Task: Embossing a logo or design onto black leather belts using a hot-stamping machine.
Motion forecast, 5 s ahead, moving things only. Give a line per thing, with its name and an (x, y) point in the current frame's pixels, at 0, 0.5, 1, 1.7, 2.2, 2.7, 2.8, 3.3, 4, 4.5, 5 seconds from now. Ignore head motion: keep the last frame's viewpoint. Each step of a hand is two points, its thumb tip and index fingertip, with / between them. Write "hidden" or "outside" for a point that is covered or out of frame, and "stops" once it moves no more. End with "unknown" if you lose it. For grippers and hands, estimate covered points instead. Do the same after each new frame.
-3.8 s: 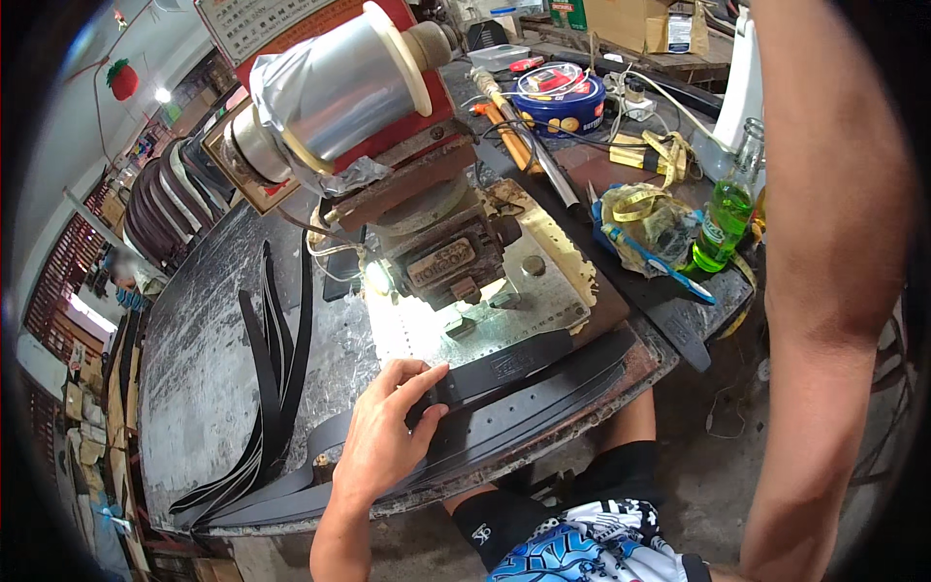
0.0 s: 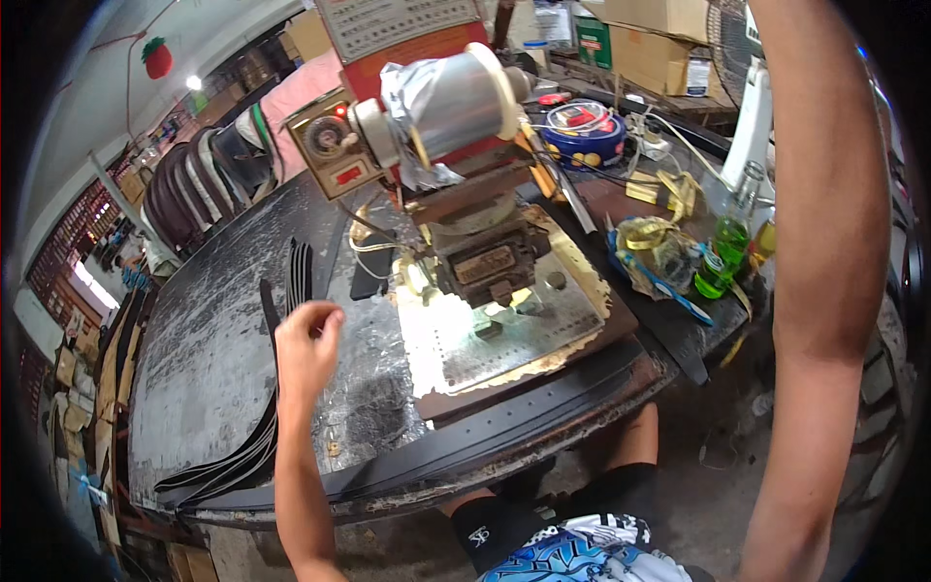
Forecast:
black leather belt: (451, 444) (456, 440) (470, 363) (445, 324) (449, 329) (458, 337) (456, 339) (464, 342) (474, 342) stops
left hand: (341, 327)/(339, 316) (509, 436)/(502, 402) (447, 386)/(450, 351) (435, 340)/(432, 315) (439, 345)/(441, 317) (446, 354)/(456, 319) stops

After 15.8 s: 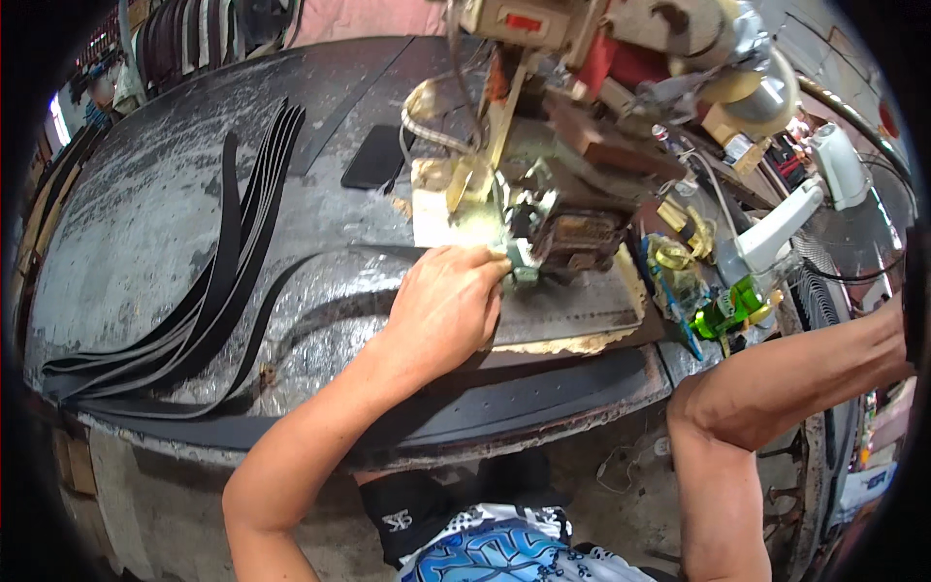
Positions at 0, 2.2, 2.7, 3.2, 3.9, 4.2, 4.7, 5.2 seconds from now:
black leather belt: (371, 250) (412, 208) (396, 237) (366, 236) (520, 361) (563, 392) (626, 463) (600, 488)
left hand: (504, 288)/(512, 267) (535, 254)/(535, 241) (496, 270)/(513, 257) (469, 253)/(484, 243) (501, 387)/(533, 341) (514, 416)/(553, 366) (536, 487)/(575, 435) (549, 507)/(588, 460)

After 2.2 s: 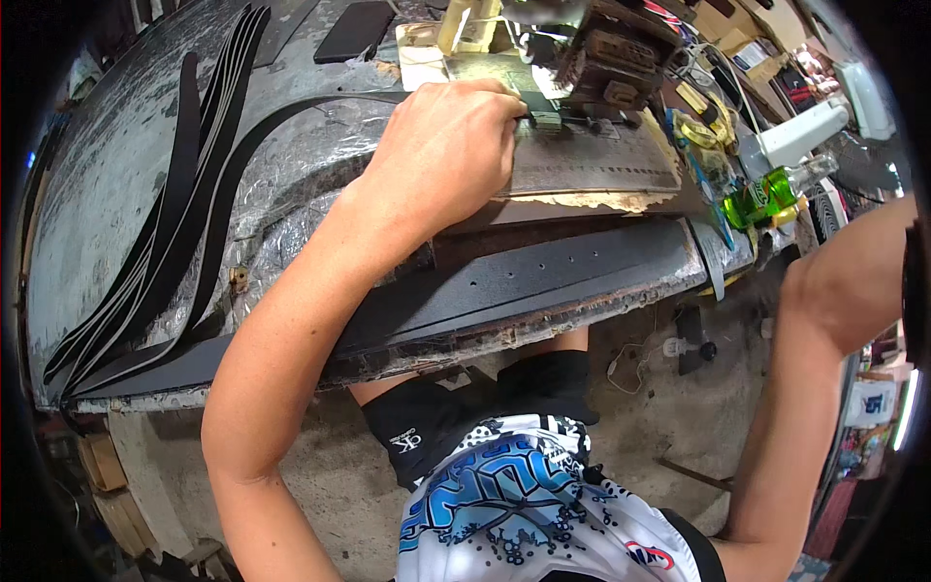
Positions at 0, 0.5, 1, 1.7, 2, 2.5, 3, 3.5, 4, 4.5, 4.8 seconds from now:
black leather belt: (349, 97) (337, 132) (306, 140) (495, 250) (545, 288) (627, 388) (596, 416) (591, 409) (596, 399) (591, 394) (585, 393)
left hand: (504, 121)/(507, 109) (458, 145)/(480, 129) (426, 132)/(445, 119) (475, 284)/(509, 224) (490, 320)/(532, 253) (522, 409)/(565, 345) (542, 432)/(585, 376) (542, 424)/(590, 374) (541, 421)/(588, 368) (543, 425)/(574, 367) (546, 414)/(589, 363)

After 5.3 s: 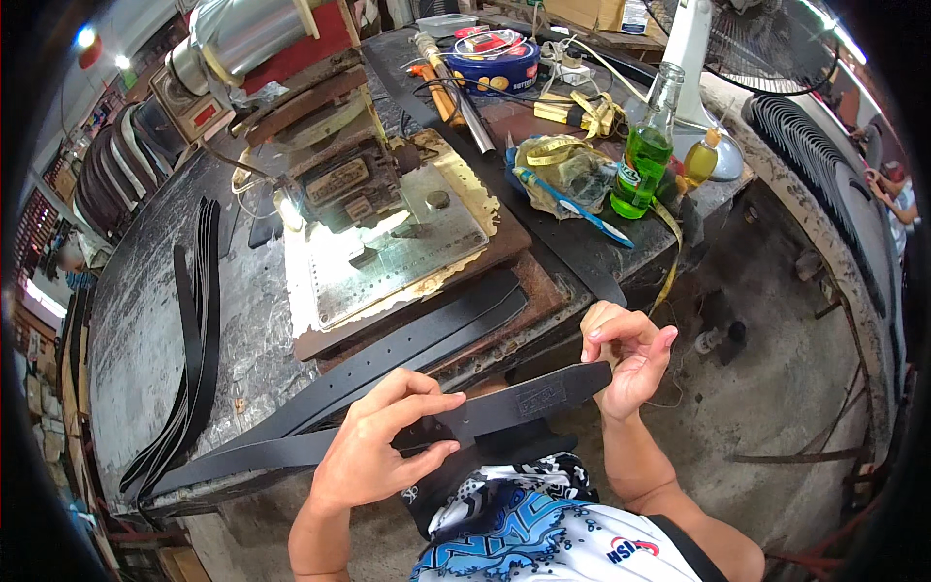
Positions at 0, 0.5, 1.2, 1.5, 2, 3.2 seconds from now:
black leather belt: (448, 422) (448, 418) (452, 402) stops
left hand: (454, 450)/(462, 399) (454, 449)/(461, 396) (456, 430)/(462, 385) (450, 422)/(455, 376) stops
right hand: (681, 333)/(589, 340) (689, 333)/(597, 340) (673, 309)/(589, 320) (646, 291)/(575, 314) (649, 291)/(577, 314) (659, 291)/(586, 317)

